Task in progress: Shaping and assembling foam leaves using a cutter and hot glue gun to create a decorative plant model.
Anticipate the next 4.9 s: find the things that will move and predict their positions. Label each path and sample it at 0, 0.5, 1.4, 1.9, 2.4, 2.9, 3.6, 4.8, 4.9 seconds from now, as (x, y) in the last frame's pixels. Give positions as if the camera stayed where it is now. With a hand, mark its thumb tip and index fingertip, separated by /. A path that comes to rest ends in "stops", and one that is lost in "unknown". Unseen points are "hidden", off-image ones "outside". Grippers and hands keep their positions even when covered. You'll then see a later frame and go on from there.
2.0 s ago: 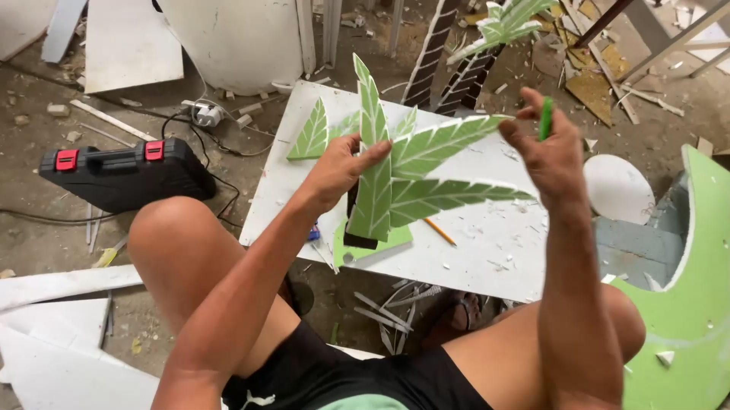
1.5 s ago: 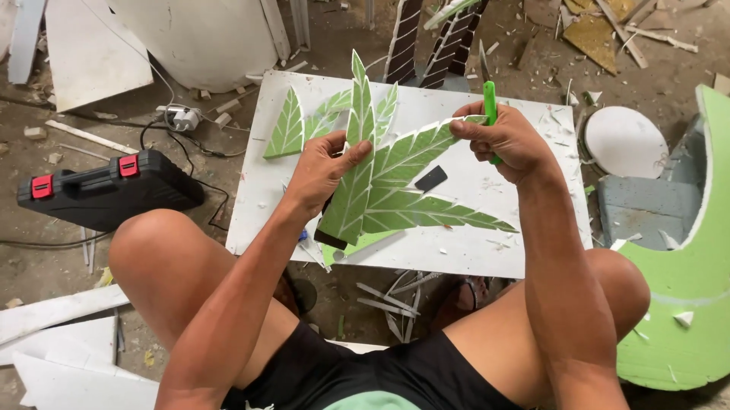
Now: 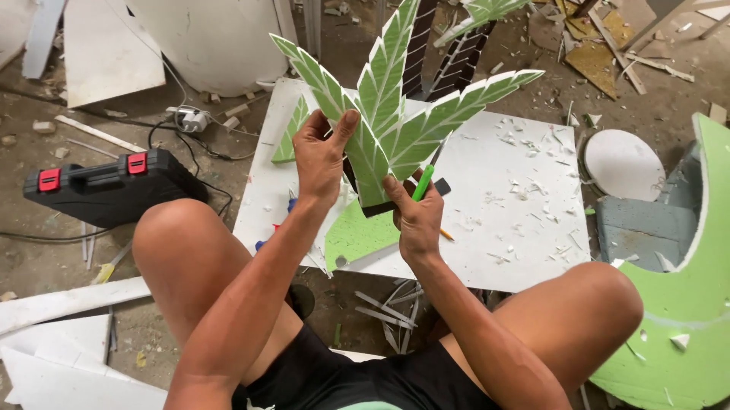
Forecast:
green foam leaf assembly on brown stem: (374, 154) (385, 148) (373, 144) (344, 137) (356, 151) (362, 166) (345, 145) (341, 128) (342, 129)
single green foam leaf: (388, 66) (402, 66) (377, 70) (337, 70) (374, 93) (495, 104) (443, 185) stops
green-handled cutter knife: (425, 179) (431, 174) (421, 172) (417, 180) (440, 136) (513, 121) (476, 152) (366, 133) (365, 127)
left hand: (357, 110)/(351, 120) (370, 139)/(358, 107) (361, 133)/(355, 119) (342, 122)/(336, 114) (360, 140)/(353, 128) (363, 151)/(358, 142) (339, 162)/(330, 139) (339, 146)/(336, 122) (338, 146)/(336, 123)
right hand: (387, 178)/(402, 162) (391, 172)/(405, 151) (384, 171)/(397, 154) (394, 177)/(395, 177) (411, 141)/(417, 131) (488, 115)/(487, 128) (472, 173)/(475, 163) (370, 150)/(376, 134) (370, 146)/(376, 130)

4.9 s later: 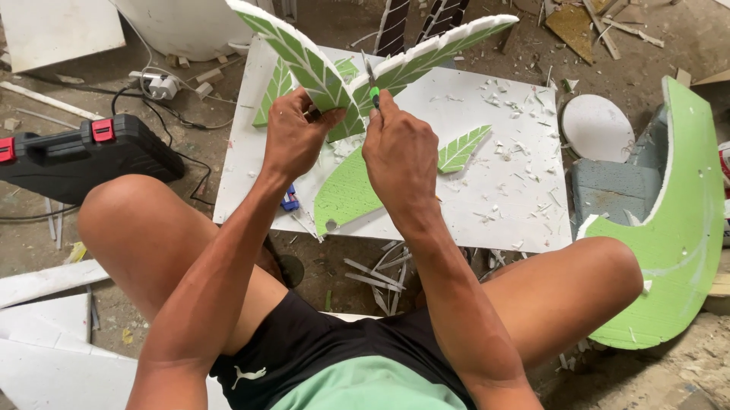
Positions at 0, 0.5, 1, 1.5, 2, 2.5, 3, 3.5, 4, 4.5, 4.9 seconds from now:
green foam leaf assembly on brown stem: (346, 96) (344, 92) (341, 90) (343, 92) (340, 98) (347, 109) (339, 117) (378, 133) (386, 127) (328, 75) (333, 77)
green-handled cutter knife: (374, 92) (369, 102) (362, 110) (380, 95) (372, 108) (403, 88) (440, 68) (428, 136) (436, 140) (487, 184) (488, 188)
left hand: (341, 115)/(339, 89) (339, 110)/(332, 85) (336, 114)/(332, 88) (339, 115)/(338, 92) (339, 120)/(339, 99) (333, 123)/(334, 93) (329, 108)/(326, 81) (370, 139)/(365, 122) (375, 140)/(370, 112) (316, 81)/(308, 52) (325, 94)/(316, 58)
right hand: (381, 112)/(385, 96) (372, 119)/(375, 102) (369, 129)/(367, 111) (385, 112)/(384, 100) (383, 118)/(376, 104) (417, 98)/(402, 89) (431, 82)/(436, 69) (407, 146)/(414, 148) (416, 148)/(421, 149) (475, 189)/(494, 194) (450, 156)/(462, 169)

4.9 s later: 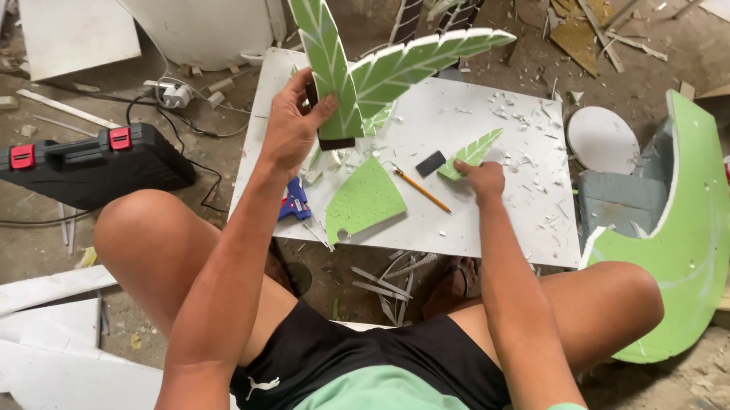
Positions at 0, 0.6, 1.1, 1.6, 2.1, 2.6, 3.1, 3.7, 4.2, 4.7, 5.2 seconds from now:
green foam leaf assembly on brown stem: (344, 85) (365, 114) (372, 114) (374, 111) (363, 108) (346, 108) (344, 109) (345, 114) (356, 112) (360, 113) (365, 112)
single green foam leaf: (471, 154) (446, 33) (433, 48) (442, 49) (428, 50) (400, 48) (391, 44) (410, 55) (421, 48) (412, 44) (418, 41)
left hand: (337, 102)/(329, 66) (360, 129)/(363, 100) (370, 126)/(368, 90) (375, 131)/(374, 81) (358, 119)/(362, 94) (327, 113)/(332, 86) (323, 114)/(329, 75) (329, 113)/(336, 81) (348, 121)/(359, 83) (358, 125)/(367, 87) (368, 122)/(373, 91)
right hand: (456, 164)/(468, 176) (437, 49)/(439, 45) (411, 80)/(413, 69) (419, 83)/(417, 68) (411, 81)/(411, 66) (391, 79)/(395, 55) (383, 82)/(389, 52) (392, 94)/(394, 86) (419, 84)/(415, 71) (423, 86)/(416, 72) (430, 93)/(422, 71)

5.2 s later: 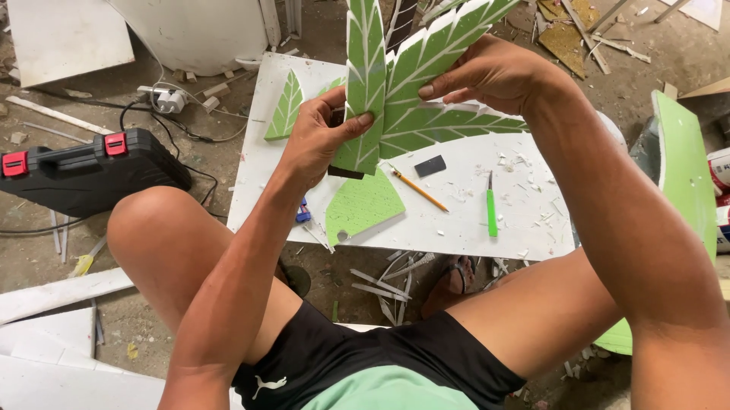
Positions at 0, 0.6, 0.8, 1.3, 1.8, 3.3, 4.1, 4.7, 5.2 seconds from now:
green foam leaf assembly on brown stem: (368, 116) (352, 112) (355, 114) (354, 111) (354, 119) (333, 114) (332, 101) (349, 101) (352, 99)
single green foam leaf: (433, 48) (397, 40) (403, 41) (411, 43) (418, 55) (481, 207) (482, 195) stops
green-handled cutter knife: (492, 207) (492, 207) (492, 207) (492, 207) (492, 207) (492, 207) (492, 207) (524, 166) (404, 104)
left hand: (372, 126)/(376, 95) (349, 104)/(349, 91) (357, 108)/(356, 94) (353, 106)/(347, 87) (353, 107)/(349, 88) (312, 93)/(322, 74) (328, 110)/(310, 92) (354, 122)/(336, 100) (359, 119)/(342, 101)
right hand: (432, 97)/(423, 75) (473, 35)/(487, 15) (414, 95)/(410, 68) (388, 106)/(415, 81) (392, 99)/(397, 92) (443, 173)/(442, 152) (422, 184)/(424, 182) (510, 191)/(505, 189) (413, 132)/(408, 112)

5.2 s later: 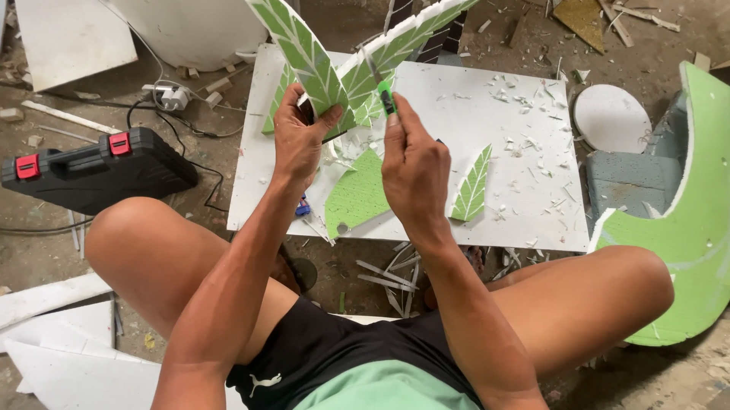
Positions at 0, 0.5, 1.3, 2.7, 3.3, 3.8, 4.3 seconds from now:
green foam leaf assembly on brown stem: (338, 89) (337, 88) (338, 86) (348, 128) (360, 154) (335, 108) (338, 106)
green-handled cutter knife: (384, 91) (365, 92) (362, 104) (375, 140) (419, 197) (400, 160) (373, 160)
left hand: (347, 109)/(327, 91) (349, 110)/(329, 91) (350, 110)/(331, 90) (352, 146)/(334, 117) (352, 174)/(347, 140) (331, 112)/(330, 116) (334, 119)/(333, 122)
right hand: (398, 120)/(394, 99) (374, 112)/(368, 97) (375, 126)/(366, 111) (399, 159)/(375, 142) (451, 232)/(439, 196) (415, 206)/(418, 158) (385, 214)/(385, 162)

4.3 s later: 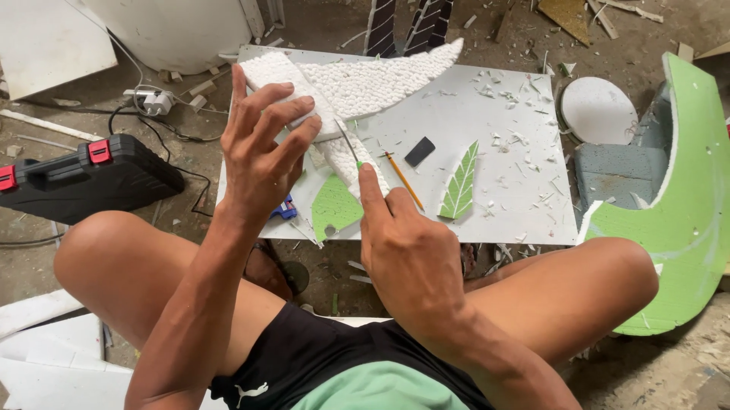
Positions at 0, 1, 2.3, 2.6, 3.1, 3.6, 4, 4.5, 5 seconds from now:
green foam leaf assembly on brown stem: (323, 108) (326, 118) (366, 131) (371, 136) (365, 125) (343, 106) (330, 102) (361, 125) (345, 113)
single green foam leaf: (460, 183) (460, 183) (436, 56) (408, 60) (442, 42) (467, 57) (424, 190) (431, 193) (431, 193)
green-handled cutter knife: (357, 162) (455, 160) (522, 196) stops
left hand: (319, 121)/(318, 124) (318, 123)/(312, 121) (358, 146)/(359, 116) (364, 147)/(363, 118) (359, 141)/(360, 118) (339, 125)/(336, 93) (321, 104)/(312, 81) (362, 138)/(357, 115) (338, 122)/(329, 95)
right hand: (372, 215)/(370, 163) (480, 189)/(482, 157) (437, 64)/(434, 47) (410, 68)/(400, 58) (434, 58)/(449, 42) (440, 81)/(454, 40) (421, 191)/(428, 188) (382, 125)/(372, 118) (455, 164)/(486, 142)

